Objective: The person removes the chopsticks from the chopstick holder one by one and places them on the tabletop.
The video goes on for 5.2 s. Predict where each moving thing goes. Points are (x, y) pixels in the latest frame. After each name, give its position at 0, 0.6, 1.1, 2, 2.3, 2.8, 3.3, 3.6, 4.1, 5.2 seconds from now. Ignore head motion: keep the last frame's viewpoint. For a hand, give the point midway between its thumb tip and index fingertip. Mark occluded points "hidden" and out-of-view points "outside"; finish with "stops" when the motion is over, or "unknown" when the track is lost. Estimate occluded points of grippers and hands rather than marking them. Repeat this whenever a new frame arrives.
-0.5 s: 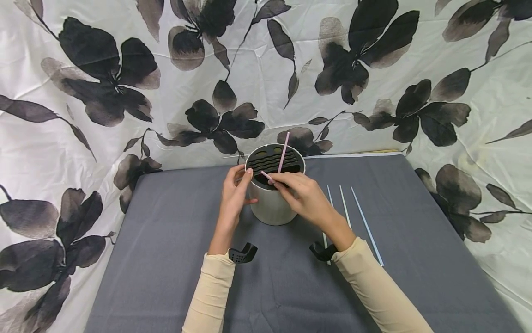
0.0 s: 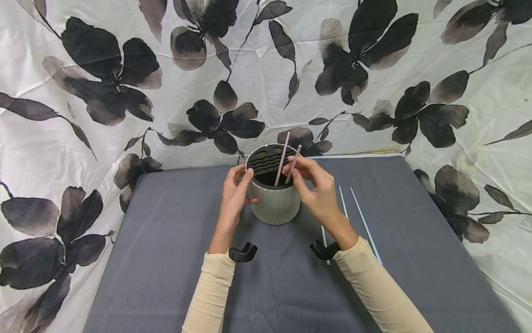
pink chopstick: (293, 166) (337, 153) (358, 160) (373, 200) (380, 208) (382, 221) (383, 225) stops
right hand: (297, 165) (353, 139) (374, 141) (376, 178) (382, 188) (383, 201) (384, 205) (384, 205) (369, 190) (325, 164)

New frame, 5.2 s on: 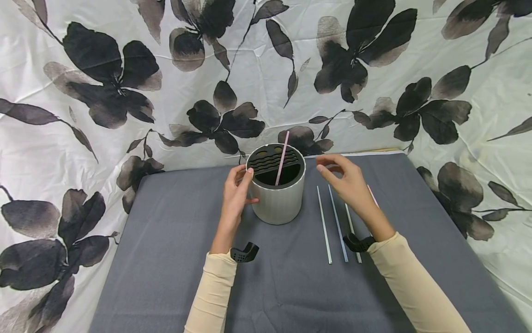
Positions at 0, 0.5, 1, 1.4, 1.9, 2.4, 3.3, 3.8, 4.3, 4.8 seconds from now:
pink chopstick: (283, 158) (283, 158) (282, 158) (280, 158) (280, 158) (291, 148) (323, 148) (337, 175) (366, 192) (391, 209)
right hand: (324, 162) (300, 159) (287, 163) (283, 166) (282, 161) (294, 146) (326, 137) (340, 159) (369, 173) (390, 191)

